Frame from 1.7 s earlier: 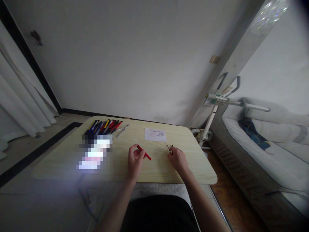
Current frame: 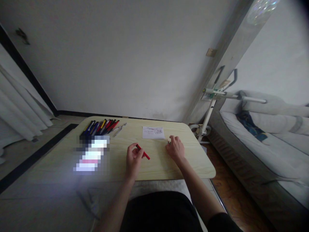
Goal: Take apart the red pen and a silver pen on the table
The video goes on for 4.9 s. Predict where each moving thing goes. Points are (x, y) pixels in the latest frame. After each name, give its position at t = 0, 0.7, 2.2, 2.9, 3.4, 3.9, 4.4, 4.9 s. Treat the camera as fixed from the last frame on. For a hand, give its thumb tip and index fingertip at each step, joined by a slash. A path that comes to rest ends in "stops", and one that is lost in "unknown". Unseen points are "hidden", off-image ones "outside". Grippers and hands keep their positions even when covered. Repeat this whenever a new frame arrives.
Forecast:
left hand: (144, 149)/(138, 144) (144, 149)/(138, 144) (146, 149)/(141, 144) (145, 149)/(140, 144) (143, 149)/(140, 145) (144, 150)/(142, 145) (145, 150)/(143, 145) (147, 152)/(146, 146)
right hand: (170, 144)/(170, 138) (172, 148)/(169, 143) (147, 192)/(145, 189) (153, 202)/(145, 203) (171, 151)/(168, 149) (166, 149)/(162, 147) (165, 145)/(163, 143) (177, 149)/(176, 146)

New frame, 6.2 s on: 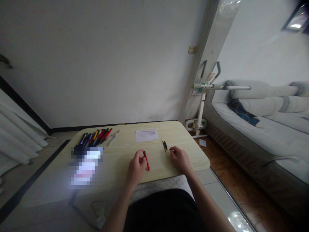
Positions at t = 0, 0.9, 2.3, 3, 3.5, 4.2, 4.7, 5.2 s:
red pen barrel: (146, 160) (154, 148) (153, 149) (154, 149) (149, 154) (148, 152) (143, 155) (141, 155)
left hand: (146, 158)/(146, 151) (153, 146)/(153, 142) (143, 162)/(144, 158) (151, 150)/(157, 145) (148, 153)/(150, 154) (145, 155)/(146, 155) (144, 159)/(143, 160) (143, 159)/(143, 157)

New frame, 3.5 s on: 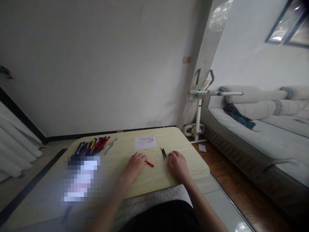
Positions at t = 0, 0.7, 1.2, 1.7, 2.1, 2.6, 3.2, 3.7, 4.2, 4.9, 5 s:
red pen barrel: (148, 163) (147, 161) (141, 164) (139, 164) (137, 164) (136, 165) (142, 166) stops
left hand: (146, 162)/(148, 162) (143, 164)/(145, 164) (142, 169)/(141, 170) (141, 169)/(141, 167) (139, 168)/(139, 168) (140, 168)/(139, 167) (143, 170)/(143, 170) stops

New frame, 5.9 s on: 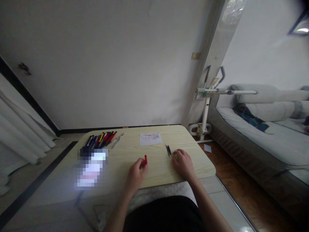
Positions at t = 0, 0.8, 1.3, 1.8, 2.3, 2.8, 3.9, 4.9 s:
right hand: (176, 158)/(174, 154) (175, 157)/(174, 154) (175, 158)/(174, 154) (175, 158)/(174, 154) (175, 158)/(174, 154) (173, 155)/(172, 150) (164, 151)/(162, 151) (162, 158)/(162, 154)

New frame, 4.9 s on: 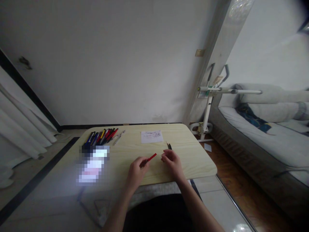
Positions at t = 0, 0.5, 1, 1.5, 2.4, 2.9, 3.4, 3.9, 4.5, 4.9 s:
thin pen ink refill: (168, 147) (168, 147) (168, 147) (168, 147) (168, 147) (168, 147) (168, 147) (167, 151) (162, 159) (161, 169)
right hand: (163, 156)/(164, 153) (163, 158)/(164, 156) (162, 160)/(160, 159) (162, 160)/(159, 159) (161, 161)/(161, 160) (169, 157)/(167, 154) (172, 157)/(170, 153) (170, 159)/(166, 155) (168, 169)/(161, 165) (168, 186)/(160, 177)

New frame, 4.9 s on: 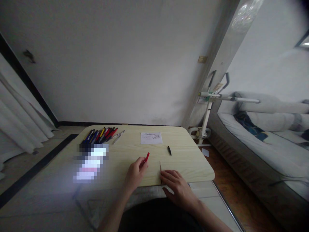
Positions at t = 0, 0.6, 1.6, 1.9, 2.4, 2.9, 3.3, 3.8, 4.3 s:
red pen barrel: (146, 159) (145, 159) (144, 161) (147, 166) (148, 166) (148, 163) (148, 165) (150, 165) (151, 164)
thin pen ink refill: (161, 171) (171, 170) (164, 158) (158, 159) (160, 158) (163, 157) (167, 156) (163, 158) (163, 158)
left hand: (148, 163)/(149, 163) (148, 163)/(148, 163) (147, 162)/(146, 163) (152, 167)/(149, 172) (152, 167)/(151, 169) (150, 164)/(151, 167) (151, 165)/(153, 166) (152, 167)/(155, 164) (154, 165)/(157, 164)
right hand: (166, 188)/(159, 178) (169, 170)/(167, 169) (166, 156)/(166, 158) (161, 158)/(161, 159) (158, 160)/(159, 159) (164, 157)/(164, 157) (169, 155)/(169, 156) (160, 158)/(161, 159) (161, 159)/(160, 162)

